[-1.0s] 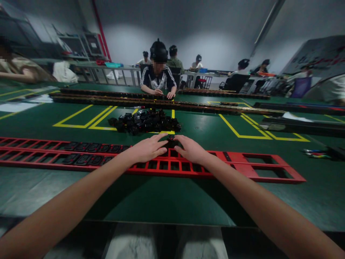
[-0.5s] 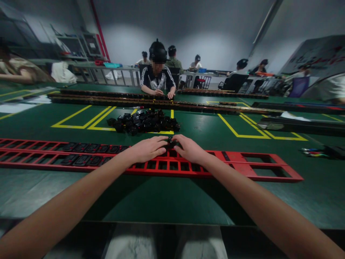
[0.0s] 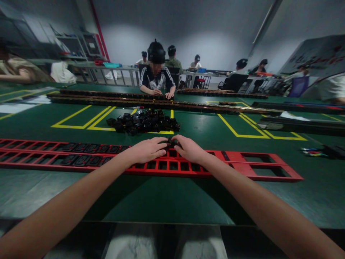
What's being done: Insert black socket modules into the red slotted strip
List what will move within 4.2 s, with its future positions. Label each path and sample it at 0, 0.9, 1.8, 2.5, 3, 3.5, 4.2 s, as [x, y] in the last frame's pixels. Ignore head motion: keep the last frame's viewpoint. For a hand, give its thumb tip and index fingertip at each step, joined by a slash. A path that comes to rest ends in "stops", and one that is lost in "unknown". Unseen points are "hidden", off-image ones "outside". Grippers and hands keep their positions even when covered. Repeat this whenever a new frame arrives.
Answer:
black socket module: [171, 145] [177, 144] [173, 150] stops
right hand: [174, 146]/[170, 140] [175, 148]/[175, 143] [173, 157]/[175, 153] [174, 153]/[172, 154] [175, 151]/[175, 155] [175, 150]/[175, 155] [177, 143]/[175, 142]

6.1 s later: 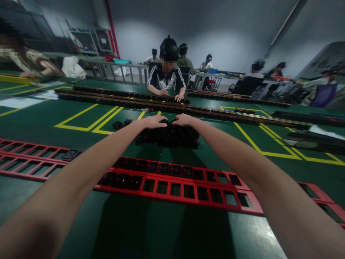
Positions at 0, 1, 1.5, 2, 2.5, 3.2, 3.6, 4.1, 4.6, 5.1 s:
bunch of black socket modules: [170, 133] [209, 170] [208, 172] [215, 176] stops
black socket module: hidden hidden hidden hidden hidden hidden hidden [204, 158] [202, 165] [204, 166]
right hand: [172, 124]/[176, 123] [211, 157]/[204, 149] [202, 169]/[199, 159] [215, 152]/[213, 150] [207, 158]/[209, 152] [209, 157]/[208, 152] [214, 160]/[208, 151] [215, 158]/[201, 155] [214, 165]/[202, 165] [210, 167]/[201, 159]

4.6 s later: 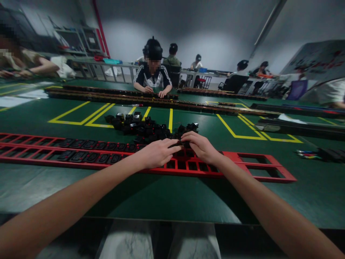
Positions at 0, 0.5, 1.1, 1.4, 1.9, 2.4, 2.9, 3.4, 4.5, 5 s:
black socket module: [182, 143] [184, 144] [180, 150] [178, 151] [178, 150] [178, 151] [177, 151] [179, 153] [179, 153] hidden
left hand: [173, 155]/[182, 148] [172, 154]/[182, 143] [172, 154]/[173, 148] [172, 154]/[172, 151] [172, 154]/[173, 150] [172, 155]/[173, 150] [172, 154]/[174, 149] [173, 154]/[177, 149] [175, 161]/[182, 153] [174, 160]/[181, 153]
right hand: [191, 142]/[181, 142] [188, 144]/[181, 138] [184, 148]/[182, 145] [184, 153]/[186, 149] [183, 155]/[185, 152] [183, 155]/[180, 151] [183, 154]/[180, 152] [189, 141]/[188, 141] [192, 144]/[191, 141] [188, 145]/[192, 143]

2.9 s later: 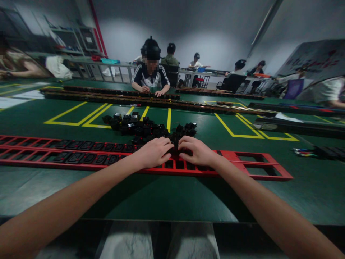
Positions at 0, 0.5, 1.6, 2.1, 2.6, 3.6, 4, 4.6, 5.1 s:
black socket module: hidden [190, 140] [186, 142] [185, 143] [185, 147] [186, 149] stops
left hand: [170, 154]/[173, 149] [171, 154]/[175, 149] [173, 161]/[180, 153] stops
right hand: [181, 154]/[178, 152] [187, 141]/[186, 141] [190, 143]/[189, 141] [186, 144]/[190, 143] [184, 147]/[183, 144] [182, 154]/[181, 149] [181, 156]/[181, 150] stops

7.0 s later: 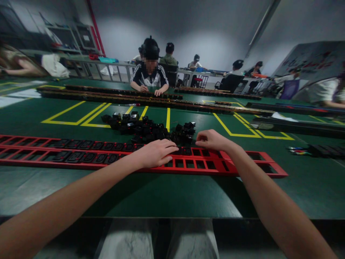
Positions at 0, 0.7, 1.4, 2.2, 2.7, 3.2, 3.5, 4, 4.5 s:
black socket module: hidden [194, 137] [194, 138] [194, 137] [194, 137] [195, 138] [195, 137] [192, 141] [182, 154]
right hand: [196, 143]/[197, 144] [191, 141]/[189, 135] [193, 144]/[192, 136] [194, 142]/[188, 135] [197, 142]/[190, 136] [191, 143]/[193, 136] [190, 141]/[188, 134] [193, 136]/[188, 139] [177, 161]/[175, 151]

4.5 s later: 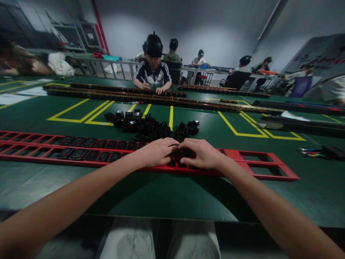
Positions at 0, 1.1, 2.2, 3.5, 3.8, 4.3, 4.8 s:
black socket module: [185, 153] [183, 160] stops
right hand: [180, 161]/[178, 151] [183, 158]/[175, 159] [189, 157]/[175, 157] [187, 155]/[177, 155] [187, 155]/[178, 156] stops

